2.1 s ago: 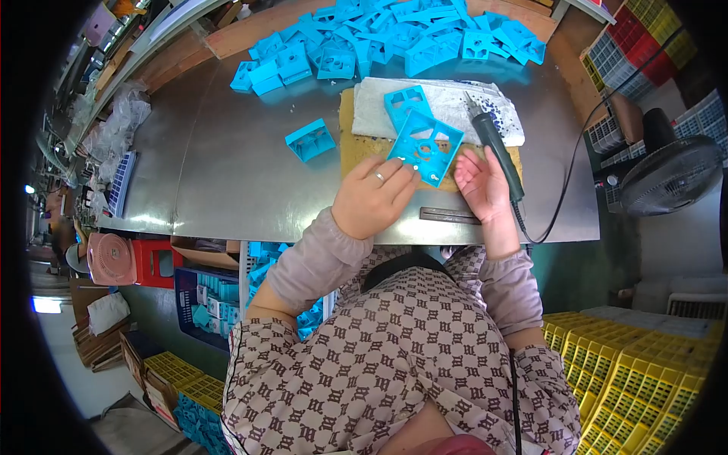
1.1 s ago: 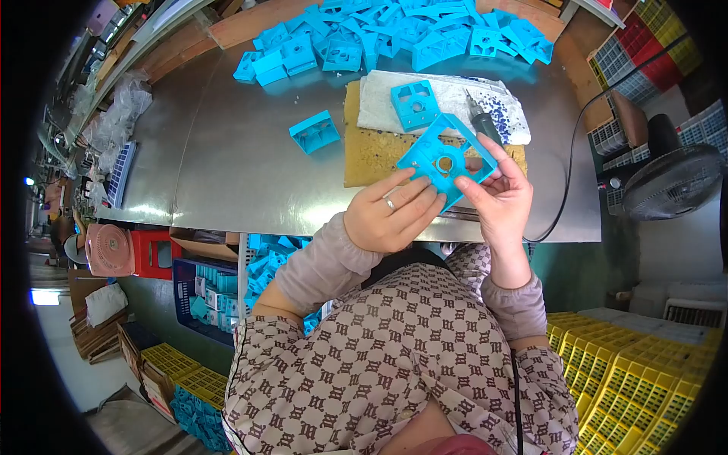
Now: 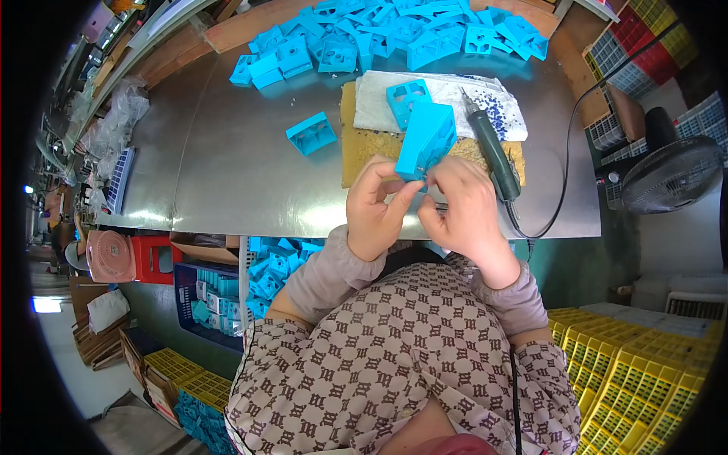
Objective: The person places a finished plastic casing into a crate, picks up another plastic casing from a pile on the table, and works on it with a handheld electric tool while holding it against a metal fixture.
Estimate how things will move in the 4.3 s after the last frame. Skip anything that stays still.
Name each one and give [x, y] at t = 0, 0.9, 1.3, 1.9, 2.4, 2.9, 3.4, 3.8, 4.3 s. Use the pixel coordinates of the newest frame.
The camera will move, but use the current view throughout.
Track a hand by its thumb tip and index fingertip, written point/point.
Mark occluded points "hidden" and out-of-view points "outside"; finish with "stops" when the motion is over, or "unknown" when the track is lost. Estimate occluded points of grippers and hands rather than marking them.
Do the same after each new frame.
turquoise plastic casing: [427, 140] [431, 145] [415, 155] [433, 164] [429, 164] [424, 165] [418, 165] [419, 169] [418, 175]
left hand: [418, 187]/[410, 171] [420, 191]/[416, 176] [396, 162]/[399, 152] [418, 167]/[405, 137] [419, 169]/[405, 144] [421, 171]/[399, 143] [419, 172]/[396, 142] [419, 173]/[400, 142] [420, 195]/[409, 164]
right hand: [433, 197]/[441, 191] [432, 194]/[447, 188] [441, 186]/[435, 153] [446, 176]/[440, 168] [442, 180]/[437, 166] [435, 183]/[434, 175] [431, 185]/[431, 173] [435, 184]/[432, 177] [443, 184]/[434, 178]

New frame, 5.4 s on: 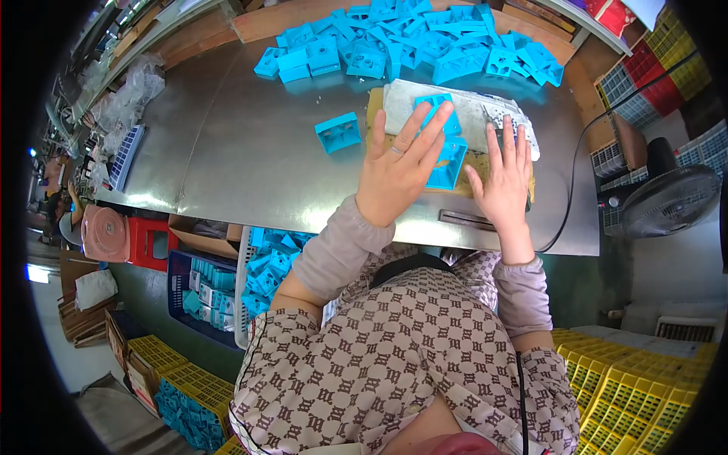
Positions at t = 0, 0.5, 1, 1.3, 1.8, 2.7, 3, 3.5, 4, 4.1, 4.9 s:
turquoise plastic casing: [445, 163] [445, 163] [445, 163] [448, 145] [447, 156] [474, 235] stops
dark green electric screwdriver: [515, 171] [515, 171] [515, 171] [515, 171] [512, 172] [600, 214] [595, 227] [543, 196] [518, 175] [516, 174] [521, 186]
left hand: [426, 160]/[438, 139] [422, 160]/[428, 131] [439, 166]/[439, 135] [445, 157]/[427, 115] [436, 166]/[429, 115] [469, 239]/[478, 214] [469, 239]/[479, 214] [470, 241]/[478, 218] [452, 261]/[468, 230] [451, 254]/[467, 228] [450, 249]/[463, 228]
right hand: [472, 166]/[491, 126] [490, 151]/[519, 106] [551, 159]/[581, 120] [499, 143]/[475, 144] [521, 154]/[502, 140] [571, 201]/[605, 190] [562, 212]/[598, 194] [530, 216]/[518, 176] [508, 193]/[505, 166] [506, 189]/[505, 165] [575, 208]/[521, 164]

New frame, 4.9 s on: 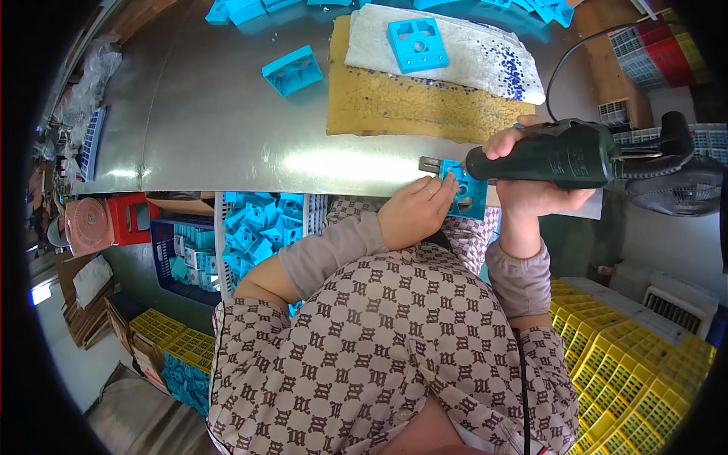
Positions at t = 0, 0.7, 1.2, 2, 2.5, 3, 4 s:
dark green electric screwdriver: [543, 157] [513, 139] [501, 126] [554, 174] [540, 152] [532, 134] [566, 182]
left hand: [435, 208]/[452, 184] [434, 207]/[450, 183] [438, 207]/[455, 185] [455, 207]/[457, 191] [454, 209]/[458, 192] [453, 207]/[462, 188] [455, 207]/[469, 189]
right hand: [600, 186]/[534, 115] [580, 173]/[491, 114] [573, 167]/[479, 96] [605, 216]/[538, 130] [601, 187]/[518, 123] [594, 175]/[510, 104] [613, 231]/[557, 142]

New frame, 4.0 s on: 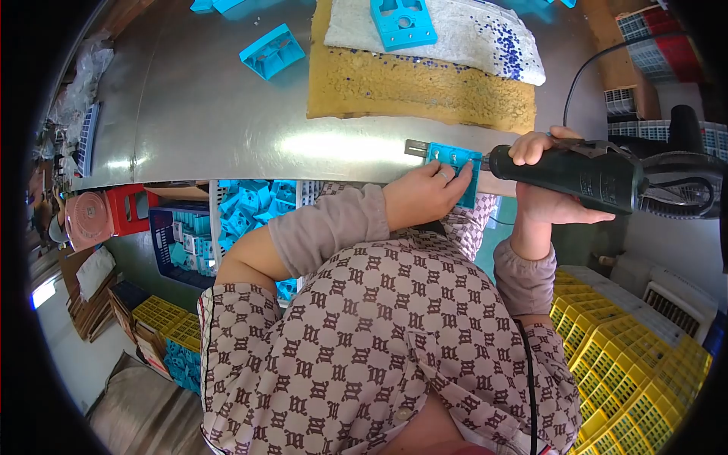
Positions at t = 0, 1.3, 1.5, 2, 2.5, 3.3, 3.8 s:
turquoise plastic casing: [454, 173] [453, 176] [454, 175] [403, 22] stops
dark green electric screwdriver: [565, 174] [554, 147] [573, 161] [564, 97] [560, 101] [573, 120] [587, 183]
turquoise plastic casing: hidden hidden hidden outside outside [439, 119] [458, 185]
left hand: [444, 194]/[459, 175] [440, 197]/[457, 176] [442, 197]/[458, 178] [412, 40]/[417, 13] outside [408, 92]/[389, 99] [437, 167]/[419, 173]
right hand: [616, 232]/[556, 128] [612, 195]/[527, 100] [628, 222]/[564, 104] [608, 138]/[552, 64] [587, 141]/[554, 73] [611, 169]/[569, 86] [618, 250]/[591, 135]

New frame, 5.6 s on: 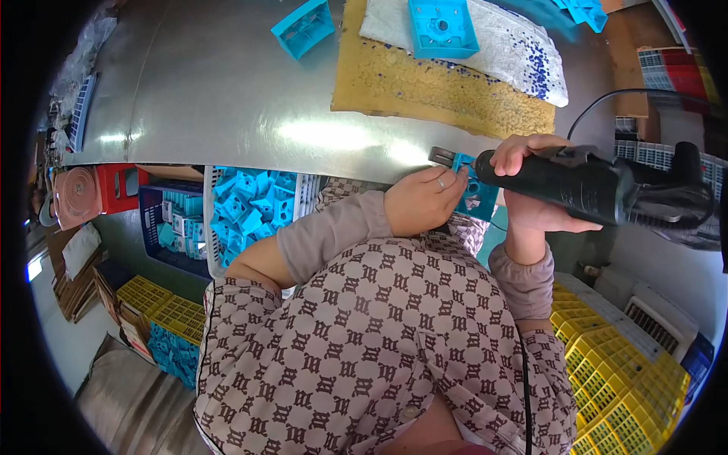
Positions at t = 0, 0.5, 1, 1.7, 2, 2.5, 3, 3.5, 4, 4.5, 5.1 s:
dark green electric screwdriver: [554, 182] [537, 151] [575, 190] [574, 202] [575, 199] [568, 182] [565, 169] [587, 202] [590, 214] [585, 205] [585, 195]
left hand: [443, 202]/[463, 180] [444, 203]/[462, 181] [462, 208]/[475, 188] [465, 208]/[471, 189] [463, 207]/[474, 187] [463, 208]/[469, 188] [464, 209]/[469, 188] [463, 208]/[474, 190] [464, 209]/[477, 193] [463, 208]/[478, 190] [460, 210]/[479, 197]
right hand: [608, 239]/[536, 138] [596, 212]/[506, 108] [617, 246]/[574, 139] [610, 264]/[577, 155] [612, 263]/[576, 154] [616, 238]/[552, 142] [616, 224]/[546, 124] [621, 256]/[592, 160] [620, 268]/[593, 170] [622, 257]/[577, 170] [624, 245]/[575, 146]

